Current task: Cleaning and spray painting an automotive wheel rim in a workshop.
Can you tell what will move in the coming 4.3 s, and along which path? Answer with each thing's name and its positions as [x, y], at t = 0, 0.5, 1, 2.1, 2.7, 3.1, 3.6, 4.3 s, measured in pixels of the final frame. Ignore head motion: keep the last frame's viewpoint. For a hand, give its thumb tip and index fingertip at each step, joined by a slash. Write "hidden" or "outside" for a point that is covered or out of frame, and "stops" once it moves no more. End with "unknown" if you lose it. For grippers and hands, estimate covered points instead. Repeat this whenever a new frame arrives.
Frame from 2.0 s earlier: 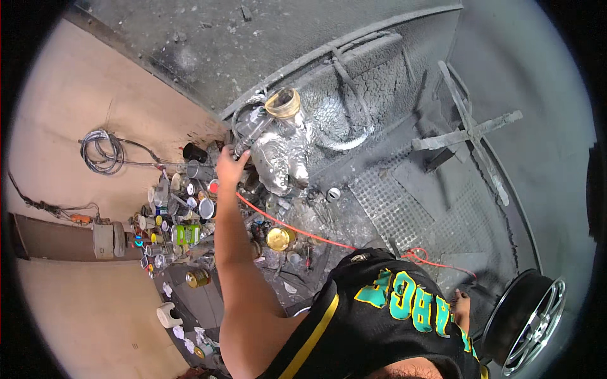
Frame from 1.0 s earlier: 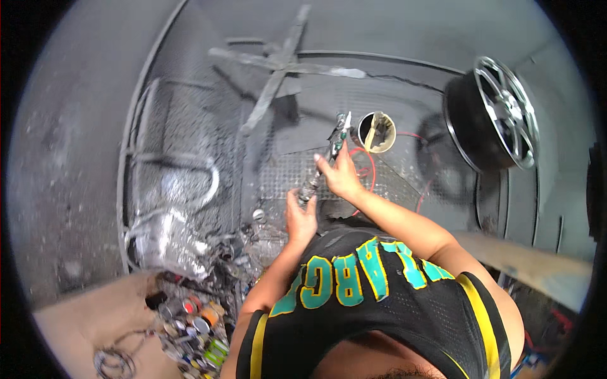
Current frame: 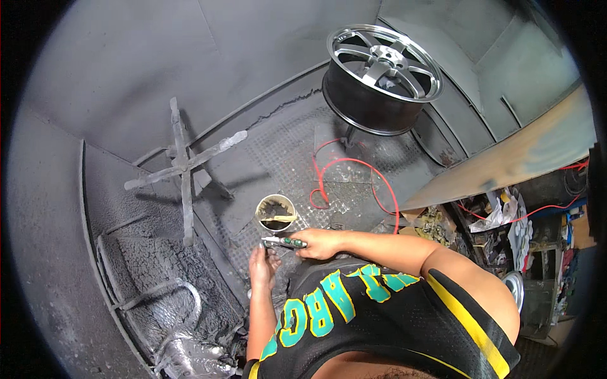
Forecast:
spray gun with paint cup: [280, 237] [279, 253] [289, 242] [400, 91] [382, 42] [424, 55] [405, 61] [458, 130]
left hand: [259, 245]/[266, 247] [273, 265]/[276, 262] [279, 252]/[278, 247] [354, 114]/[352, 112] [345, 53]/[345, 53] [350, 55]/[353, 52] [369, 48]/[373, 41] [364, 74]/[351, 61]
right hand: [298, 255]/[289, 245] [297, 271]/[288, 257] [303, 259]/[293, 246] [399, 103]/[392, 95] [372, 46]/[370, 46] [410, 59]/[414, 60] [388, 64]/[391, 67] [447, 138]/[448, 134]

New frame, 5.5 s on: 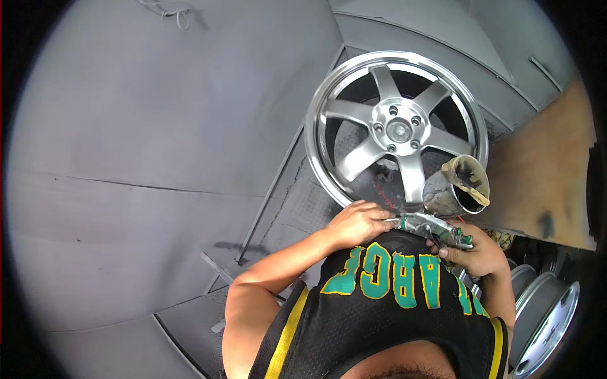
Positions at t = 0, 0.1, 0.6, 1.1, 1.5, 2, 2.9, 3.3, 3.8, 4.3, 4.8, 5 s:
spray gun with paint cup: [438, 222] [435, 222] [439, 223] [537, 224] [482, 274] [519, 296] [513, 316] [491, 329] [516, 317] [494, 327] [511, 325] [515, 320]
silver six-spoke wheel rim: [397, 133] [409, 137] [441, 162] [442, 168] [443, 169] [443, 169] [437, 163] [438, 166] [426, 153] [437, 167] [424, 149] [427, 153]
left hand: [380, 232]/[392, 224] [377, 234]/[389, 225] [368, 206]/[376, 189] [411, 255]/[424, 243] [426, 298]/[438, 296] [406, 296]/[406, 289] [410, 219]/[409, 213] [403, 219]/[411, 219] [364, 206]/[370, 203] [410, 227]/[415, 224] [354, 197]/[354, 192] [361, 207]/[366, 202]
right hand: [440, 255]/[431, 234] [440, 255]/[430, 232] [431, 256]/[424, 225] [517, 234]/[522, 225] [465, 295]/[467, 282] [503, 309]/[509, 292] [499, 328]/[506, 312] [478, 344]/[484, 328] [501, 329]/[508, 315] [479, 346]/[486, 327] [495, 336]/[504, 322] [500, 331]/[505, 321]

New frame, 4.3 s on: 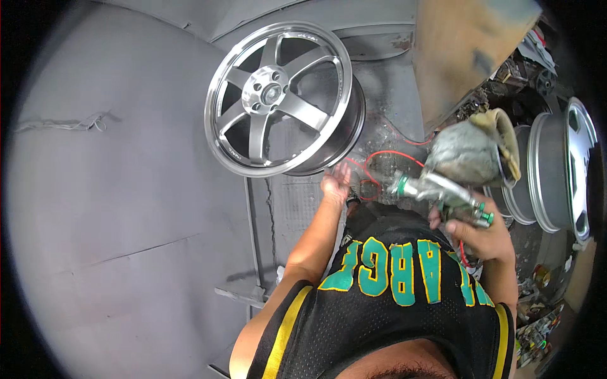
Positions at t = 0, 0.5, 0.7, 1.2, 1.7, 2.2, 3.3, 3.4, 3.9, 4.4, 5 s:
spray gun with paint cup: [450, 188] [480, 167] [480, 155] [481, 139] [486, 131] [488, 123] [425, 213] [421, 211] [399, 137] [314, 75] [318, 81]
silver six-spoke wheel rim: [280, 99] [282, 97] [282, 97] [285, 96] [293, 98] [284, 101] [284, 101] [284, 101] [299, 95] [321, 97] [318, 95]
left hand: [327, 169]/[332, 163] [264, 177]/[267, 174] [275, 181]/[280, 175] [287, 172]/[295, 169] [306, 186]/[310, 190] [341, 204]/[347, 213] [379, 200]/[378, 197] [368, 196]/[366, 195] [293, 184]/[298, 182] [260, 146]/[268, 144] [270, 158]/[276, 155]
right hand: [446, 229]/[437, 196] [467, 199]/[466, 173] [466, 187]/[467, 170] [469, 168]/[469, 155] [471, 161]/[475, 146] [471, 157]/[472, 142] [423, 239]/[419, 229] [421, 238]/[415, 229] [398, 190]/[387, 159] [314, 132]/[324, 100] [313, 137]/[323, 102]

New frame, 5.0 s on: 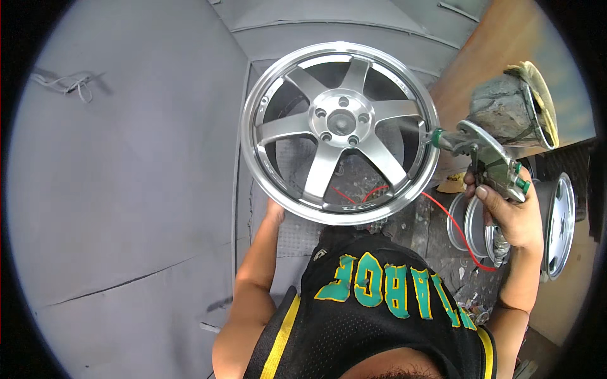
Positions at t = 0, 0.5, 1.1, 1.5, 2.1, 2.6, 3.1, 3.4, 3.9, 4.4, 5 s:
spray gun with paint cup: [489, 147] [481, 151] [480, 156] [494, 146] [491, 143] [491, 140] [486, 145] [495, 158] [456, 149] [433, 201] [453, 209]
silver six-spoke wheel rim: [341, 128] [334, 133] [333, 134] [335, 133] [336, 133] [336, 130] [333, 129] [341, 131] [355, 130] [362, 132] [366, 136]
left hand: [278, 186]/[282, 183] [328, 231]/[330, 226] [270, 196]/[275, 194] [304, 211]/[311, 209] [296, 206]/[301, 204] [330, 221]/[333, 221] [314, 211]/[320, 210] [306, 206]/[313, 203] [296, 191]/[302, 191] [322, 206]/[328, 202] [302, 191]/[307, 190]
right hand: [477, 190]/[478, 162] [476, 198]/[468, 159] [477, 203]/[470, 171] [488, 191]/[489, 161] [484, 187]/[482, 162] [482, 183]/[480, 152] [481, 188]/[476, 161] [485, 201]/[481, 171] [432, 195]/[431, 174] [418, 244]/[418, 220] [424, 236]/[430, 218]

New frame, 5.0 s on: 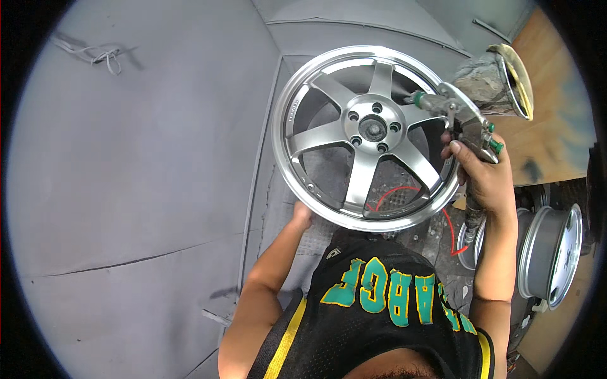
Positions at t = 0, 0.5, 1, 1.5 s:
spray gun with paint cup: [467, 112] [452, 148] [446, 122] [470, 105]
left hand: [313, 194]/[318, 194] [319, 202]/[324, 200] [344, 227]/[346, 228] [305, 195]/[310, 196]
right hand: [453, 147]/[451, 134] [439, 189]/[436, 174] [436, 161]/[434, 150] [454, 131]/[453, 121]

